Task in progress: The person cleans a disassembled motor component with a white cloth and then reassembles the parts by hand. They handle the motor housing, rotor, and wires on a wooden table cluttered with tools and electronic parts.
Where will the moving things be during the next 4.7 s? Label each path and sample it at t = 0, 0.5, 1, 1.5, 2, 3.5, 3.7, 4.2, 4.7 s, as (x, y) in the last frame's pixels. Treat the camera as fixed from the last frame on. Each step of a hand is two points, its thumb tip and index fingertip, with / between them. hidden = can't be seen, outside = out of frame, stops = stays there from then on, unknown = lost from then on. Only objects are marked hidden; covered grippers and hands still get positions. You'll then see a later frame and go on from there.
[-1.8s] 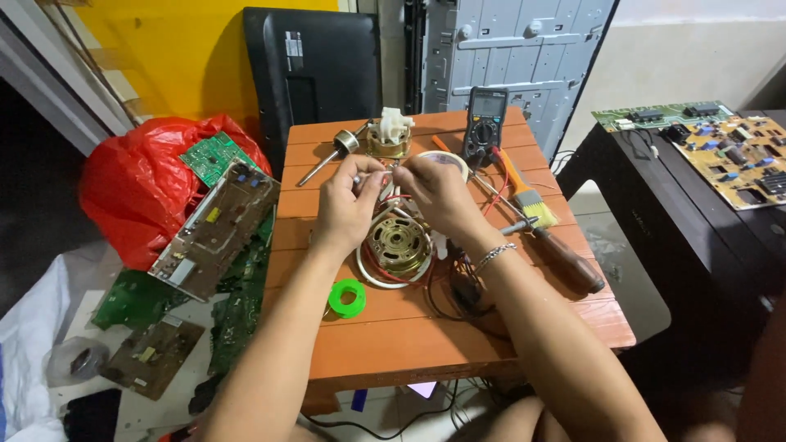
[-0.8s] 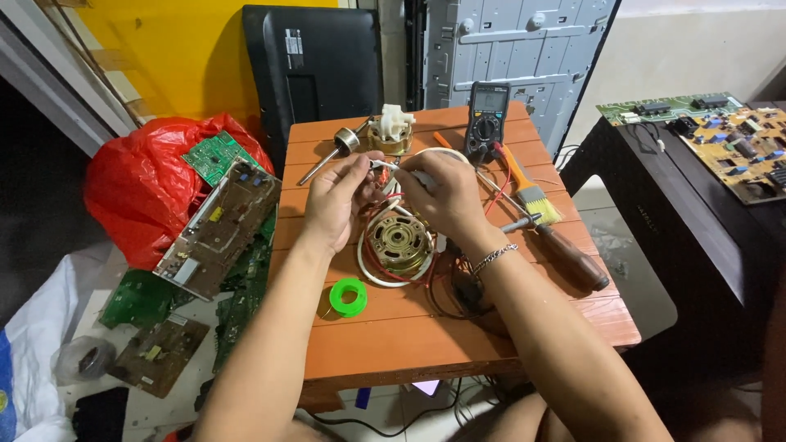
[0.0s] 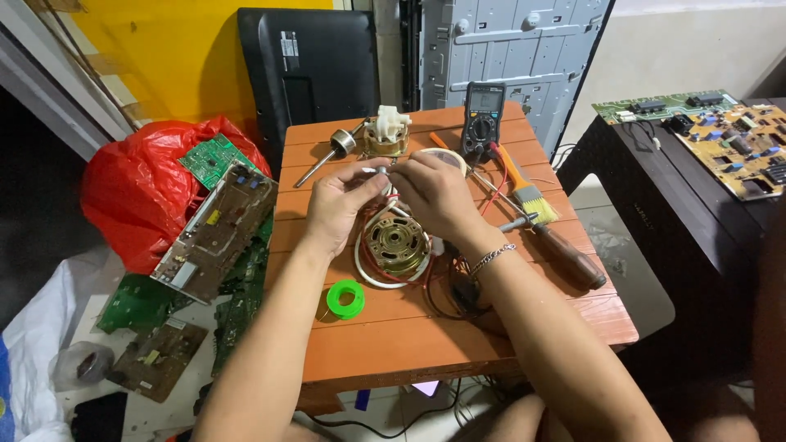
white cloth: (436, 244) (433, 240) (423, 248) (424, 240) (418, 234) stops
left hand: (393, 178)/(389, 160) (389, 177)/(391, 157) (381, 183)/(389, 163) (389, 175)/(386, 167) (373, 163)/(383, 179) (380, 167)/(386, 169) (377, 166)/(385, 166) (380, 171)/(388, 177) (386, 175)/(391, 177)
right hand: (393, 173)/(391, 176) (397, 176)/(387, 167) (380, 185)/(390, 165) (398, 173)/(392, 164) (391, 180)/(388, 169) (392, 171)/(393, 172) (396, 173)/(397, 174) stops

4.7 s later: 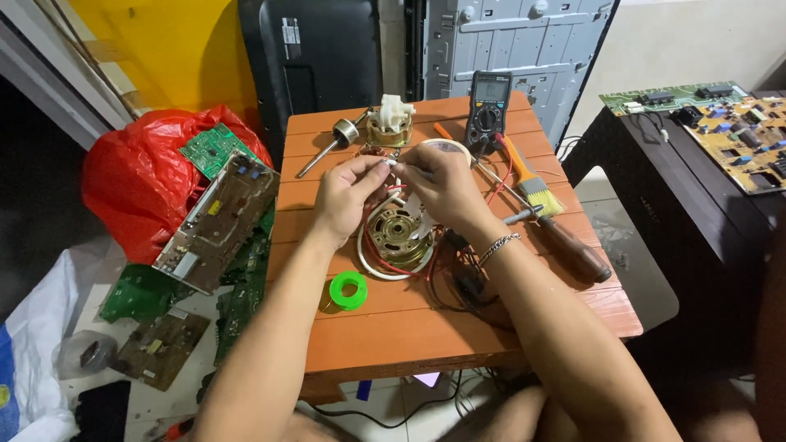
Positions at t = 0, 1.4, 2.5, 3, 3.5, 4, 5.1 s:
left hand: (390, 166)/(395, 167) (384, 152)/(388, 148) (389, 165)/(396, 161) (389, 163)/(397, 160) (389, 163)/(396, 163) stops
right hand: (400, 167)/(399, 170) (405, 164)/(404, 164) (403, 165)/(403, 168) (401, 165)/(402, 166) (402, 165)/(400, 171) (410, 158)/(410, 175) (408, 162)/(413, 182)

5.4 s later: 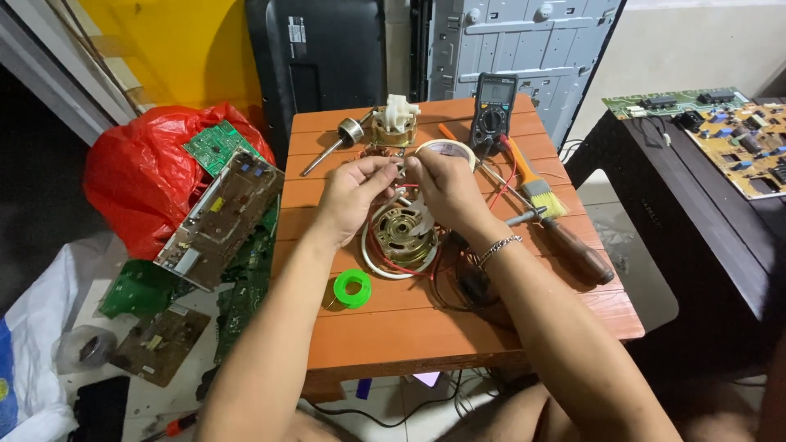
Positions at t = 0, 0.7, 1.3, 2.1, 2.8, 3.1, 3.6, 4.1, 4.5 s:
white cloth: (422, 217) (421, 204) (439, 270) (470, 382) (413, 177) (431, 204) (420, 189) (407, 191) (412, 184)
small metal bushing: (400, 168) (396, 161) (375, 151) hidden hidden hidden (395, 163) stops
left hand: (398, 165)/(402, 165) (392, 163)/(394, 150) (379, 155)/(377, 141) (405, 165)/(404, 150) (364, 158)/(385, 161) (396, 177)/(395, 182) (393, 168)/(404, 180) (391, 156)/(404, 159) (405, 167)/(408, 159)
right hand: (413, 161)/(417, 181) (408, 160)/(402, 149) (450, 126)/(445, 119) (442, 185)/(426, 188) (419, 183)/(397, 166) (413, 178)/(415, 155) (418, 162)/(415, 149) (413, 170)/(414, 161) (413, 172)/(413, 161)

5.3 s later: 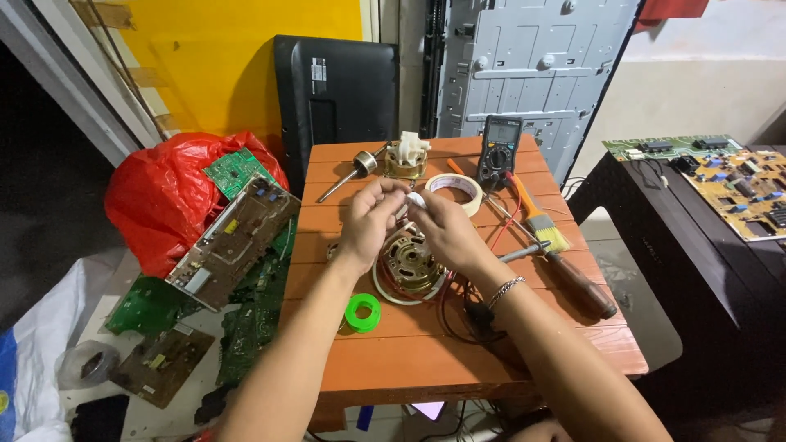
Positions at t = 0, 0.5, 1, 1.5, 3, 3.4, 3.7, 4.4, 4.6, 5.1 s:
white cloth: (415, 201) (416, 214) (422, 211) hidden (433, 222) (433, 223) (429, 232) stops
left hand: (404, 193)/(413, 190) (404, 190)/(394, 217) (414, 197)/(405, 224) (405, 194)/(406, 221) (405, 197)/(415, 184) (411, 197)/(419, 192) (416, 201)/(421, 190) (422, 205)/(420, 188) stops
right hand: (407, 208)/(411, 218) (410, 219)/(412, 203) (419, 210)/(420, 207) (416, 207)/(414, 202) (424, 202)/(426, 191) (423, 204)/(424, 196) (425, 201)/(428, 196) (427, 199)/(432, 210) stops

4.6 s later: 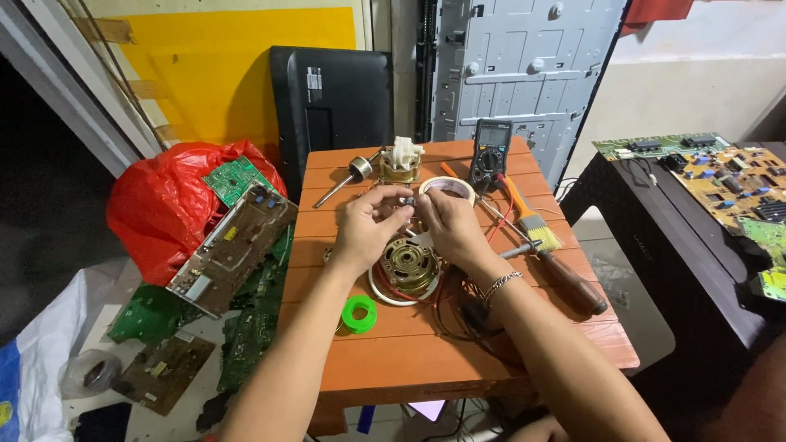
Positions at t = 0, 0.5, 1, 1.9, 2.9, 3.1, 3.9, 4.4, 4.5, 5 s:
brass motor housing cover: (409, 264) (409, 264) (409, 264) (409, 264) (409, 264) (409, 264) (413, 262) (414, 258) (419, 239) (399, 201)
white cloth: (421, 238) (421, 239) (421, 239) (422, 238) (500, 228) stops
small metal bushing: (408, 201) (412, 202) (410, 204) (408, 203) (408, 196) (406, 198) (452, 176) (481, 162) (487, 159) hidden
left hand: (411, 210)/(411, 192) (413, 207)/(414, 194) (411, 212)/(416, 194) (411, 206)/(416, 196) (411, 199)/(412, 214) (407, 195)/(405, 215) (429, 288)/(397, 245) (447, 277)/(405, 248) (447, 244)/(414, 229) (375, 173)/(401, 181)
right hand: (421, 199)/(426, 216) (419, 200)/(426, 217) (421, 199)/(423, 219) (422, 199)/(425, 219) (409, 222)/(405, 199) (403, 215)/(402, 196) (419, 202)/(417, 186) (471, 170)/(473, 153) (487, 166)/(488, 147) (408, 207)/(415, 191)

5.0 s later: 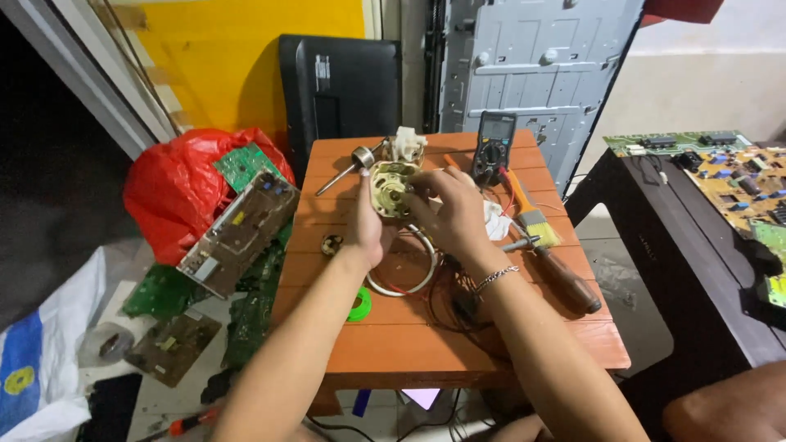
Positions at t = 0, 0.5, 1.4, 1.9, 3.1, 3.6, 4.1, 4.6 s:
brass motor housing cover: (395, 190) (405, 196) (355, 170) (286, 173) (392, 196) (390, 200) stops
small metal bushing: hidden hidden hidden (288, 180) (387, 201) hidden hidden hidden
round metal retainer plate: (333, 246) (333, 246) (333, 246) (333, 246) (404, 188) (393, 198) hidden hidden
left hand: (370, 161)/(398, 170) (379, 176)/(402, 189) (314, 161)/(349, 159) (241, 178)/(263, 180) (357, 164)/(379, 167) (363, 161)/(373, 159) stops
right hand: (402, 196)/(409, 181) (408, 209)/(411, 198) (420, 178)/(419, 169) (340, 263)/(344, 221) (405, 206)/(404, 169) (413, 201)/(399, 178) (399, 198)/(388, 187) (398, 203)/(378, 191)

